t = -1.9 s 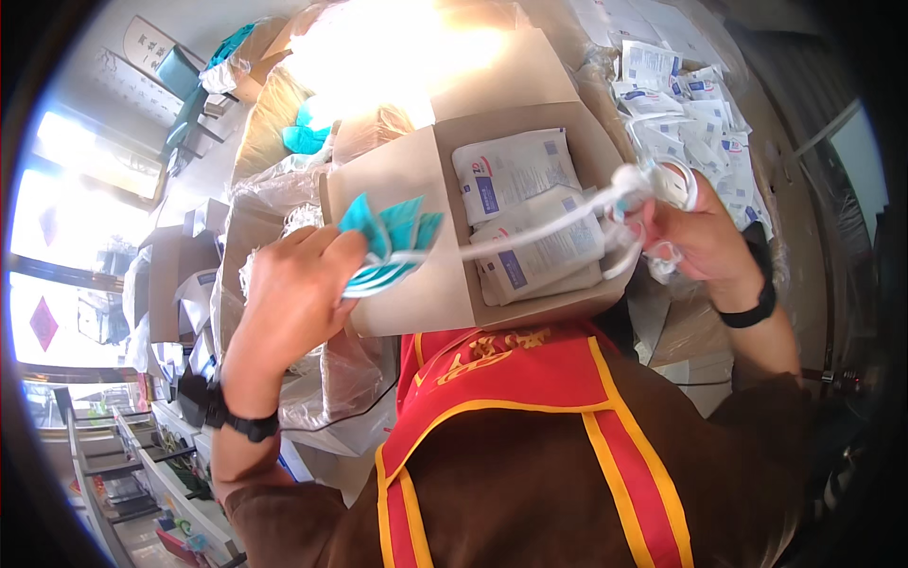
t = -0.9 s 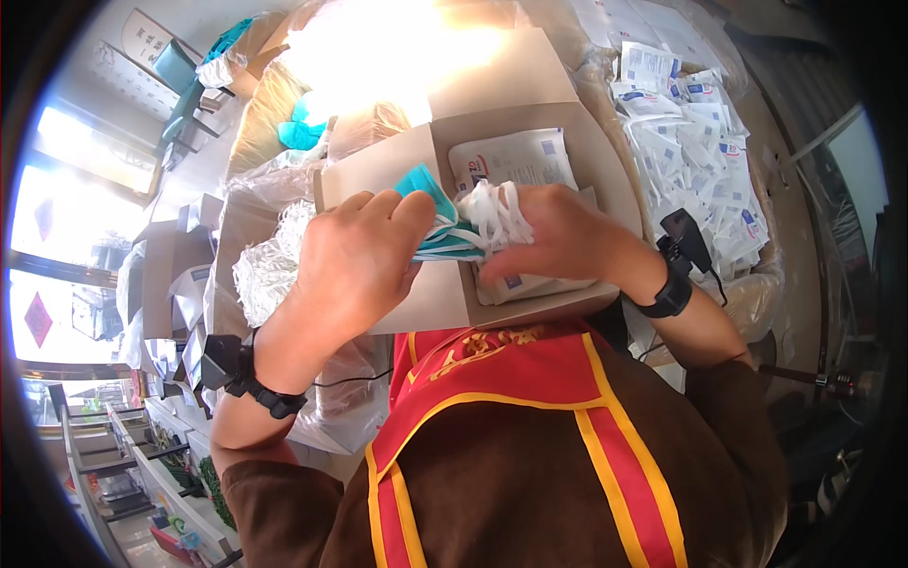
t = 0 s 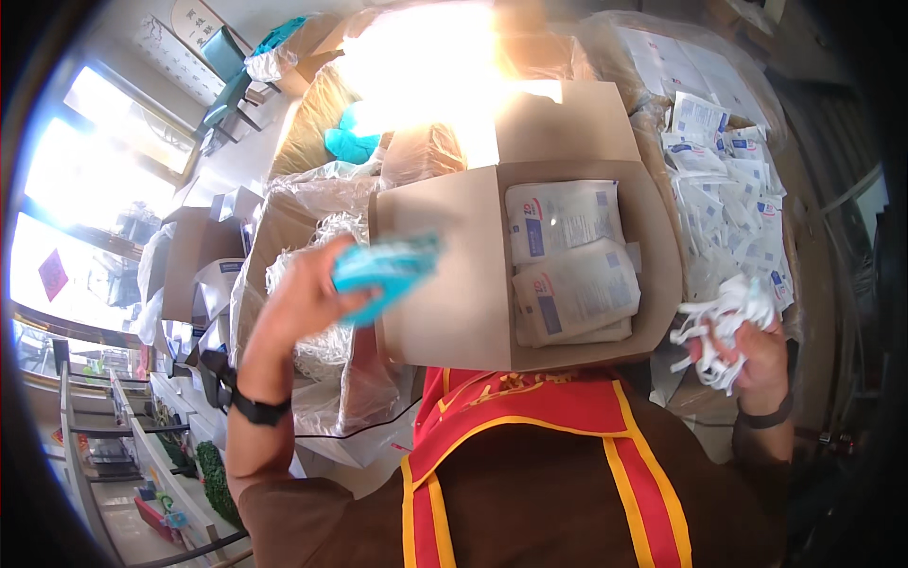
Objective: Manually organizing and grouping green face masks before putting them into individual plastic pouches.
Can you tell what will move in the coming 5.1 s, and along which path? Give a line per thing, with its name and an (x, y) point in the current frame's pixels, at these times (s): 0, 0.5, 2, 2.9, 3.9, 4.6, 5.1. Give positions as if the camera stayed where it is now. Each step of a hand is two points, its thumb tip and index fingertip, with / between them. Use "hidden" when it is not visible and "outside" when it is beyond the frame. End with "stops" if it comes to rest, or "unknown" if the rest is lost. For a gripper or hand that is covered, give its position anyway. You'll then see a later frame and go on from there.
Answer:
stack of teal face masks: (386, 273) (361, 120) hidden hidden hidden hidden hidden
bundle of white elastic straps: (726, 327) (643, 303) hidden hidden hidden hidden hidden
white printed mask pouch: (576, 290) (576, 290) (571, 308) (551, 284) (550, 332) (557, 311) (561, 235)
left hand: (369, 287)/(356, 258) (377, 153)/(368, 139) (420, 262)/(419, 248) (524, 268)/(517, 256) (507, 249)/(511, 261) (517, 261)/(519, 255) (436, 197)/(444, 207)
right hand: (736, 334)/(712, 310) (639, 295)/(625, 281) (574, 296)/(564, 264) (572, 299)/(573, 270) (541, 288)/(541, 279) (557, 274)/(562, 263) (556, 353)/(555, 350)

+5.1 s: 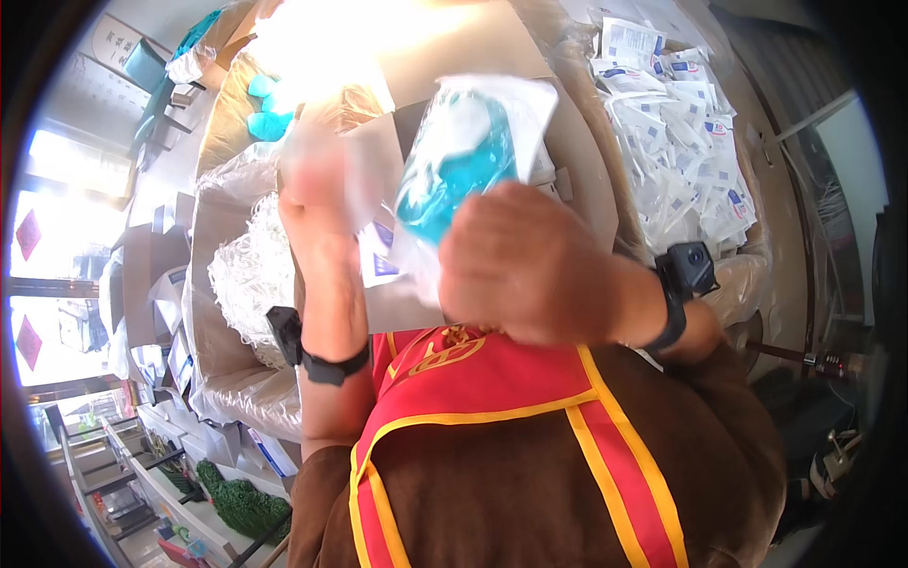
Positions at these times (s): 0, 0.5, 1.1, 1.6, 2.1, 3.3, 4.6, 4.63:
white printed mask pouch: (468, 163) (469, 259) (448, 281) (438, 282) (441, 289) hidden hidden hidden
white printed mask pouch: hidden hidden hidden hidden hidden (512, 267) (510, 245) (511, 246)
bunch of teal masks with white straps: (457, 170) hidden hidden (467, 205) (469, 238) (445, 180) (295, 319) (301, 320)
left hand: (338, 151)/(348, 160) (415, 264)/(430, 206) (439, 279)/(425, 226) (411, 249)/(382, 213) (426, 258)/(423, 234) (387, 199)/(378, 190) (202, 237)/(226, 256) (215, 233)/(239, 258)
right hand: (475, 294)/(471, 291) (488, 212)/(485, 205) (492, 244)/(484, 222) (568, 224)/(555, 207) (563, 242)/(552, 224) (519, 230)/(513, 203) (500, 227)/(496, 205) (500, 229)/(495, 206)

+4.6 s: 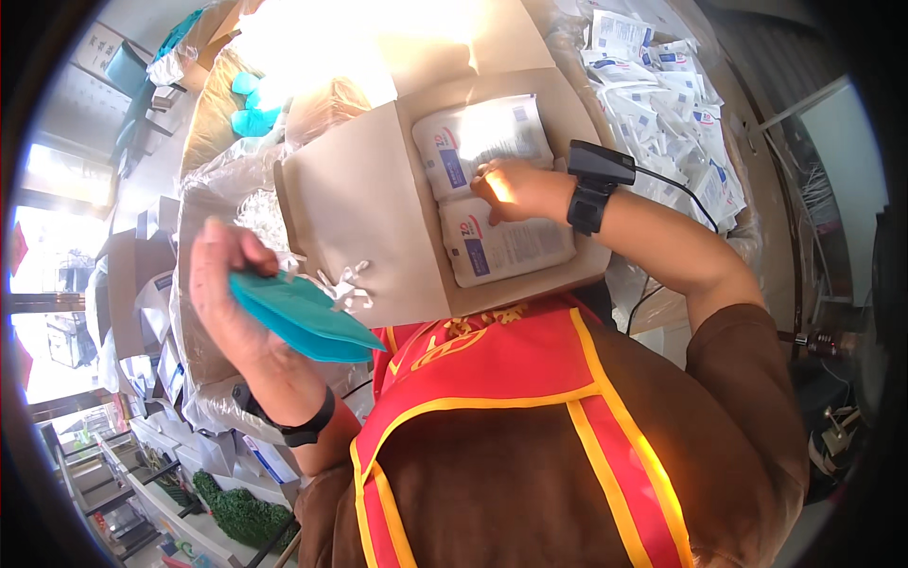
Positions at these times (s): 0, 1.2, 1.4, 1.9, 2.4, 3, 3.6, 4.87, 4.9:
white printed mask pouch: (508, 236) (501, 252) (509, 262) (505, 308) (492, 220) (491, 249) (496, 252) (492, 188) (493, 189)
white printed mask pouch: hidden hidden hidden (455, 176) hidden hidden (471, 130) hidden hidden
bunch of teal masks with white straps: (304, 315) (458, 293) (455, 298) (411, 267) (452, 277) (451, 286) (410, 276) (362, 262) (364, 265)
left hand: (209, 223)/(235, 250) (457, 201)/(457, 203) (451, 197)/(456, 205) (396, 168)/(399, 174) (438, 186)/(435, 187) (434, 177)/(436, 191) (417, 197)/(412, 192) (347, 175)/(336, 146) (338, 181)/(326, 149)
right hand: (496, 218)/(491, 196) (487, 207)/(498, 203) (486, 211)/(494, 207) (563, 351)/(564, 353) (518, 192)/(515, 176) (496, 221)/(500, 212) (521, 210)/(507, 182) (538, 161)/(542, 160) (534, 158)/(539, 156)

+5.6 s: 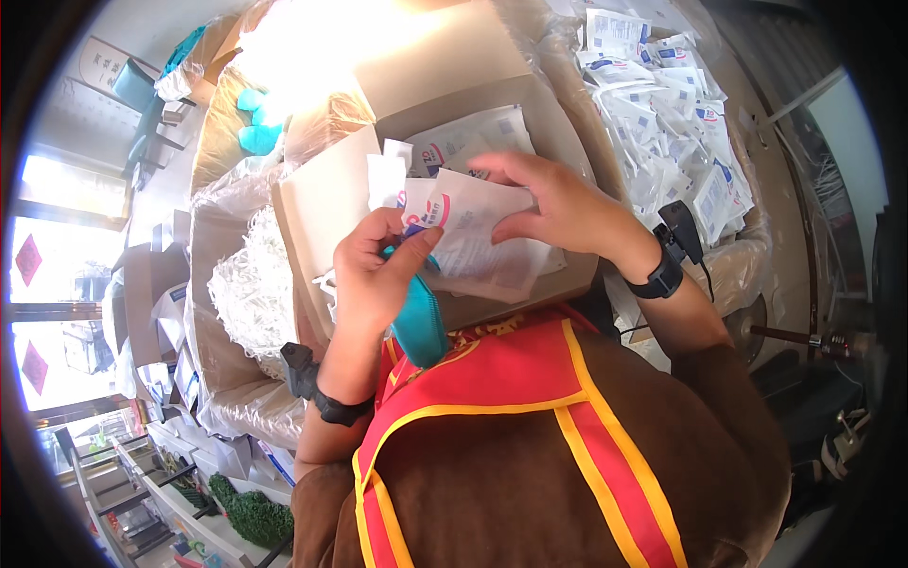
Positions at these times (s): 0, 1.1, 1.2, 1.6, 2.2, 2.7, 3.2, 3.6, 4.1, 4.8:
white printed mask pouch: (471, 234) (496, 189) (484, 204) (499, 254) (527, 251) (713, 175) hidden hidden hidden hidden
white printed mask pouch: hidden (475, 171) (475, 171) (475, 171) (475, 171) (475, 171) (475, 171) (475, 171) (475, 171) (482, 217)
bunch of teal masks with white straps: (417, 315) (273, 326) (309, 363) (426, 348) (370, 327) (369, 303) (403, 233) (377, 260) (400, 285) (340, 294)
left hand: (429, 235)/(425, 229) (188, 259)/(194, 259) (243, 262)/(260, 259) (413, 257)/(434, 234) (356, 223)/(358, 213) (352, 197)/(352, 179) (359, 150)/(352, 146) (264, 160)/(312, 138) (317, 204)/(344, 227) (277, 215)/(283, 236)
right hand: (498, 211)/(479, 177) (559, 170)/(548, 157) (541, 179)/(528, 164) (533, 223)/(517, 208) (575, 197)/(567, 188) (724, 137)/(731, 103) (449, 270)/(432, 220) (470, 184)/(477, 162) (406, 261)/(435, 236) (495, 182)/(502, 166)

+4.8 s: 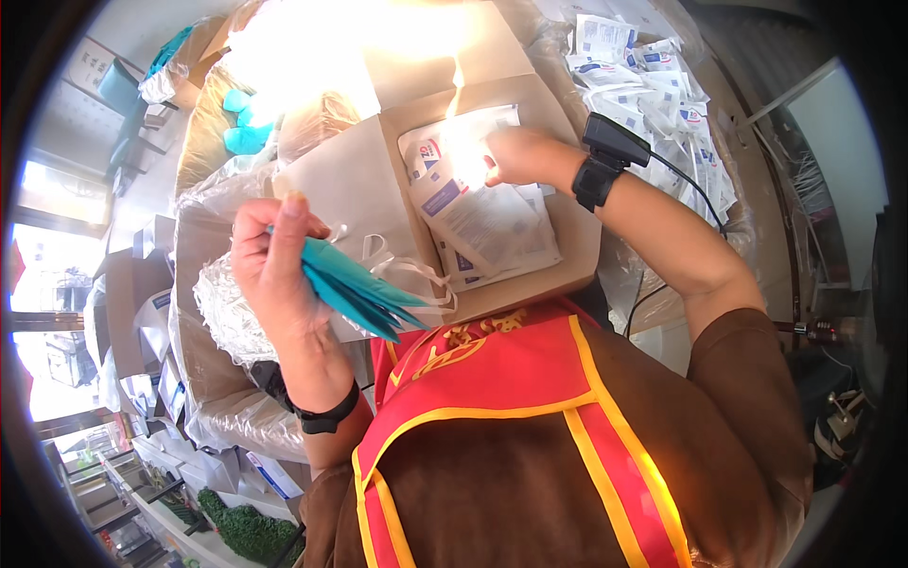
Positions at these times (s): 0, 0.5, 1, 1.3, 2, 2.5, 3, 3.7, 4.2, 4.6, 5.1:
white printed mask pouch: (482, 213) (508, 248) (512, 259) (571, 256) (720, 167) (706, 147) stops
white printed mask pouch: hidden (478, 150) (478, 150) (478, 150) (478, 150) (478, 150) (480, 190) (529, 228) (547, 256) (511, 268) (537, 251)
white printed mask pouch: hidden hidden hidden hidden hidden hidden hidden hidden hidden (437, 132) (494, 160)
bunch of teal masks with white straps: (355, 284) (416, 297) (418, 300) (432, 327) (336, 311) (375, 316) (387, 276) (434, 283) (429, 306) (379, 276) (419, 323)
left hand: (290, 199)/(293, 222) (425, 209)/(431, 177) (436, 207)/(429, 207) (470, 257)/(477, 223) (291, 218)/(286, 204) (329, 227)/(340, 228) (333, 196)/(344, 241) (442, 194)/(428, 201) (437, 195)/(438, 206) (351, 168)/(354, 184) (452, 255)/(472, 225)
right hand: (494, 179)/(500, 164) (485, 198)/(486, 190) (531, 259)/(543, 254) (521, 193)/(523, 187) (752, 151)/(746, 146) (492, 161)/(483, 149) (461, 163)/(455, 152) (472, 196)/(475, 179) (489, 209)/(495, 204) (564, 309)/(556, 300) (523, 216)/(534, 206)

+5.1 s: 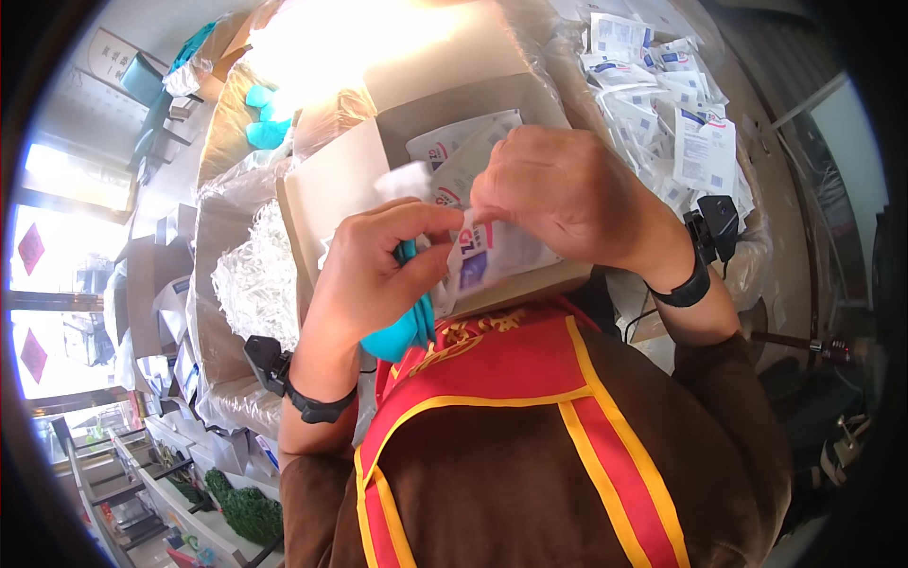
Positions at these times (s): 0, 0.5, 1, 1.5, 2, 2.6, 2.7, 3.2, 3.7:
white printed mask pouch: (490, 248) (629, 184) (691, 175) stops
bunch of teal masks with white straps: (400, 315) (357, 302) (373, 286) (412, 219) (465, 190) (424, 177) (407, 151) (379, 124) (200, 161)
left hand: (435, 251)/(454, 223) (365, 230)/(360, 209) (402, 201)/(406, 176) (338, 93)/(358, 93) (383, 147)/(371, 116) (445, 256)/(406, 138) (428, 238)/(424, 139) (418, 170)/(376, 107) (194, 185)/(231, 140)
right hand: (499, 215)/(507, 204) (670, 119)/(665, 120) (647, 103)/(639, 51) (466, 206)/(446, 182) (507, 188)/(469, 89) (474, 194)/(448, 103) (461, 166)/(421, 78) (486, 193)/(437, 80) (492, 226)/(483, 230)

